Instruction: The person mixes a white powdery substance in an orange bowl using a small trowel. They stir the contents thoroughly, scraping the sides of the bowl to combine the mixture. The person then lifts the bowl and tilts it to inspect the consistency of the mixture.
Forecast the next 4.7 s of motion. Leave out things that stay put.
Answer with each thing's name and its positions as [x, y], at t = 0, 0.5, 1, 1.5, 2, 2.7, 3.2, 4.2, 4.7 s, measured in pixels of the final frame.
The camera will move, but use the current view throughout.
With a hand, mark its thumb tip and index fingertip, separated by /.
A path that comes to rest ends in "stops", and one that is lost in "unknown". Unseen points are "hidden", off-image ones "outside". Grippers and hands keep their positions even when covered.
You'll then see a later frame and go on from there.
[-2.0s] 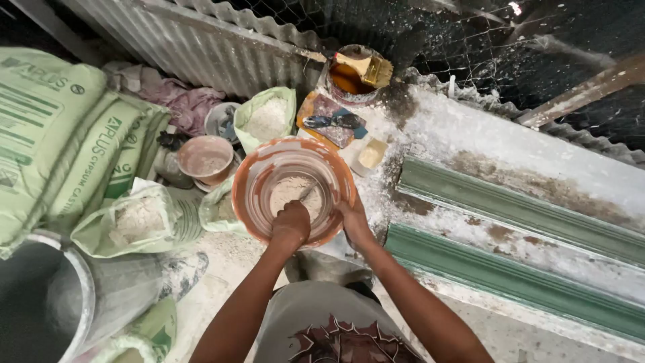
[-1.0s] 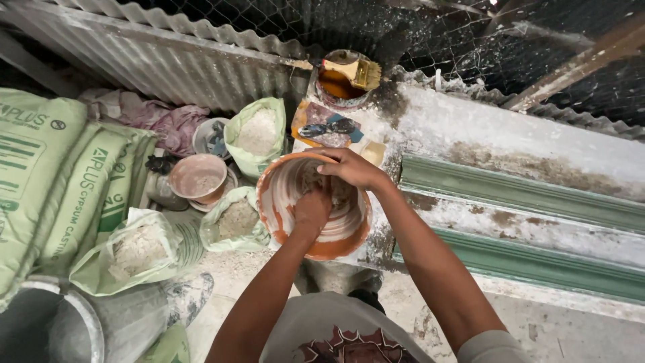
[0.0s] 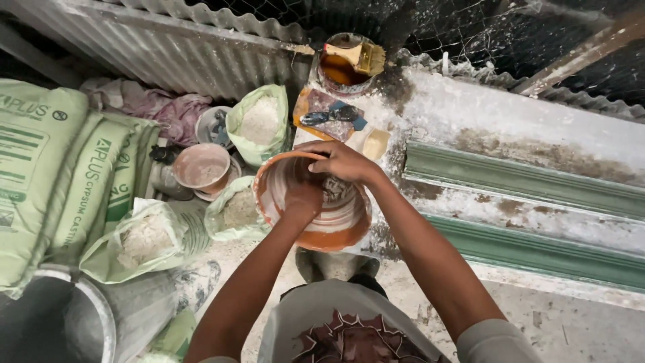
large orange plastic bowl: [312, 199] [311, 200] [311, 199] [314, 200] [310, 193] [312, 199] [313, 197] [299, 195] [299, 207]
small trowel with purple handle: hidden hidden hidden hidden hidden hidden hidden [313, 204] [315, 219]
left hand: [317, 191]/[316, 185] [310, 186]/[309, 192] [319, 207]/[314, 206] [333, 190]/[327, 186] [337, 185]/[330, 170] [330, 194]/[327, 187] [335, 182]/[332, 172] [316, 194]/[314, 189] [321, 204]/[321, 201]
right hand: [313, 171]/[298, 155] [316, 171]/[299, 150] [317, 179]/[299, 154] [323, 191]/[301, 170] [317, 172]/[295, 151] [316, 185]/[297, 166] [319, 176]/[300, 155] [339, 171]/[335, 150] [306, 171]/[292, 156]

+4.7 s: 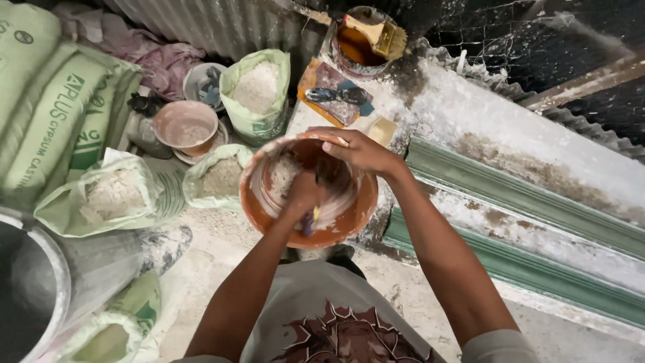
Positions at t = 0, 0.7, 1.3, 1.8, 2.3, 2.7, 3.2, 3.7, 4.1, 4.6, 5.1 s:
large orange plastic bowl: [308, 189] [295, 187] [301, 186] [296, 194] [293, 190] [295, 190] [294, 194] [298, 192] stops
small trowel with purple handle: [314, 202] [305, 206] [322, 206] [338, 199] [329, 209] [325, 208] [332, 195] [317, 217] [321, 207] [340, 212] [313, 241]
left hand: [324, 187]/[323, 184] [320, 172]/[317, 173] [332, 189]/[328, 193] [338, 167]/[336, 161] [346, 187]/[338, 170] [339, 174]/[337, 159] [334, 168]/[338, 164] [338, 187]/[332, 190] [342, 175]/[338, 176] [337, 180]/[340, 185] [349, 225]/[346, 193]
right hand: [323, 152]/[308, 134] [294, 141]/[284, 136] [322, 134]/[306, 133] [309, 145]/[299, 141] [294, 148]/[281, 144] [296, 140]/[285, 138] [297, 146]/[285, 143] [301, 145]/[287, 140] [296, 146]/[284, 139] [299, 139]/[286, 136] [293, 141]/[282, 135]

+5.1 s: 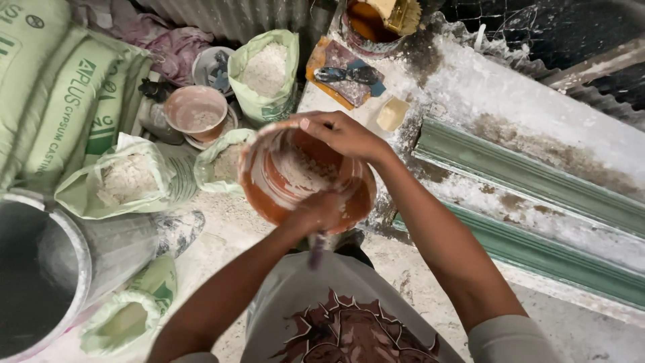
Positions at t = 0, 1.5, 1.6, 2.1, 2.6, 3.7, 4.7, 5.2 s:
large orange plastic bowl: [307, 175] [308, 173] [309, 172] [308, 168] [300, 167] [297, 163] [296, 176] [296, 174]
small trowel with purple handle: [322, 228] [352, 209] [339, 226] [319, 212] [288, 216] [279, 205] [296, 211] [267, 200]
left hand: [359, 212]/[357, 180] [354, 181]/[351, 189] [355, 204]/[351, 187] [352, 194]/[350, 181] [303, 212]/[298, 205] [294, 210]/[288, 208] [313, 216]/[307, 210] [282, 203]/[283, 199]
right hand: [303, 125]/[291, 118] [322, 118]/[313, 117] [322, 119]/[314, 118] [319, 113]/[311, 114] [311, 108]/[308, 109] [317, 104]/[315, 103] [294, 118]/[293, 115] [292, 117]/[293, 114]

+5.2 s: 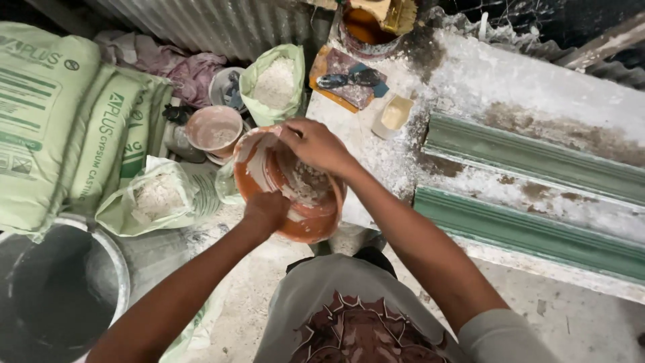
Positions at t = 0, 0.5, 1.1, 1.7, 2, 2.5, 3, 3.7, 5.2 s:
large orange plastic bowl: [289, 183] [288, 178] [286, 181] [301, 171] [325, 178] [343, 186] [336, 170] [333, 175] [329, 177]
small trowel with purple handle: [270, 210] [271, 222] [277, 224] [282, 226] [285, 199] [315, 203] [334, 165] [343, 171] [335, 160]
left hand: [285, 211]/[287, 207] [289, 221]/[289, 214] [273, 201]/[273, 191] [296, 221]/[294, 217] [295, 196]/[291, 195] [325, 181]/[322, 177] [340, 152]/[335, 148] [352, 165]/[358, 161] [347, 153]/[344, 169]
right hand: [278, 128]/[282, 126] [285, 126]/[285, 121] [282, 124]/[279, 123] [326, 117]/[323, 114] [355, 139]/[367, 125] [387, 162]/[380, 150] [391, 143]/[380, 135] [393, 137]/[378, 130] [384, 137]/[367, 134]

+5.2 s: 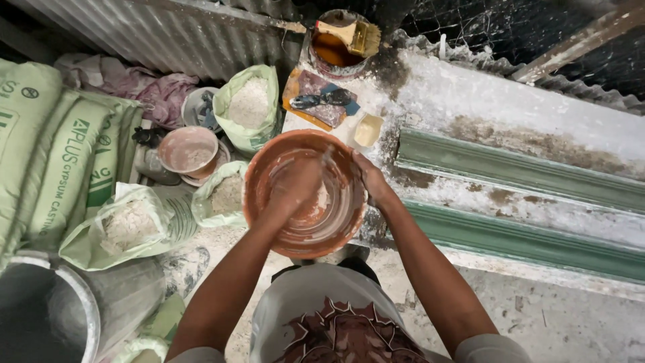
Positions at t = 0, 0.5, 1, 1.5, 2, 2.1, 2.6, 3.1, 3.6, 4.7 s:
small trowel with purple handle: [310, 176] [322, 183] [324, 180] [329, 204] [318, 183] [322, 179] [324, 186] [313, 190] [310, 190] [317, 200]
left hand: [322, 170]/[319, 185] [337, 178]/[339, 186] [341, 171]/[347, 182] [343, 190]/[343, 198] [331, 176]/[326, 183] [337, 180]/[335, 184] [334, 186]/[335, 187] [326, 189]/[337, 184] [323, 182]/[326, 184] [336, 197]/[334, 199]
right hand: [357, 152]/[341, 150] [357, 153]/[341, 155] [359, 151]/[340, 153] [369, 174]/[351, 168] [363, 161]/[345, 159] [362, 159]/[345, 156] [367, 153]/[350, 158] [358, 166]/[343, 163] [353, 161]/[339, 156] [357, 154]/[342, 157]

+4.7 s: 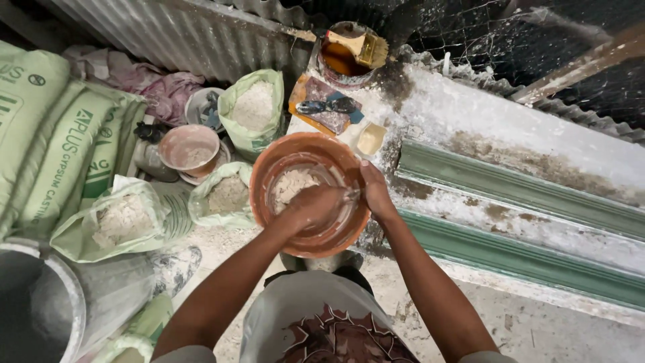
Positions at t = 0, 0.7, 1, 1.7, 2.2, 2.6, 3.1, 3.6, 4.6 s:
large orange plastic bowl: [310, 195] [307, 197] [311, 196] [310, 204] [309, 199] [314, 190] [328, 188] [331, 189] [312, 179]
small trowel with purple handle: [324, 202] [315, 202] [316, 208] [322, 183] [329, 204] [206, 185] [215, 190] [258, 229] [218, 226]
left hand: [344, 199]/[341, 201] [331, 202]/[328, 204] [342, 208]/[341, 206] [336, 179]/[335, 180] [343, 199]/[342, 200] [213, 173]/[199, 156] [216, 189]/[211, 180] [260, 223]/[257, 212] [218, 220]/[217, 219]
right hand: [365, 159]/[349, 161] [357, 159]/[343, 159] [359, 154]/[345, 153] [373, 169]/[354, 164] [374, 159]/[346, 160] [357, 188]/[350, 180] [372, 191]/[368, 181] [374, 192]/[370, 176] [358, 168]/[351, 153]

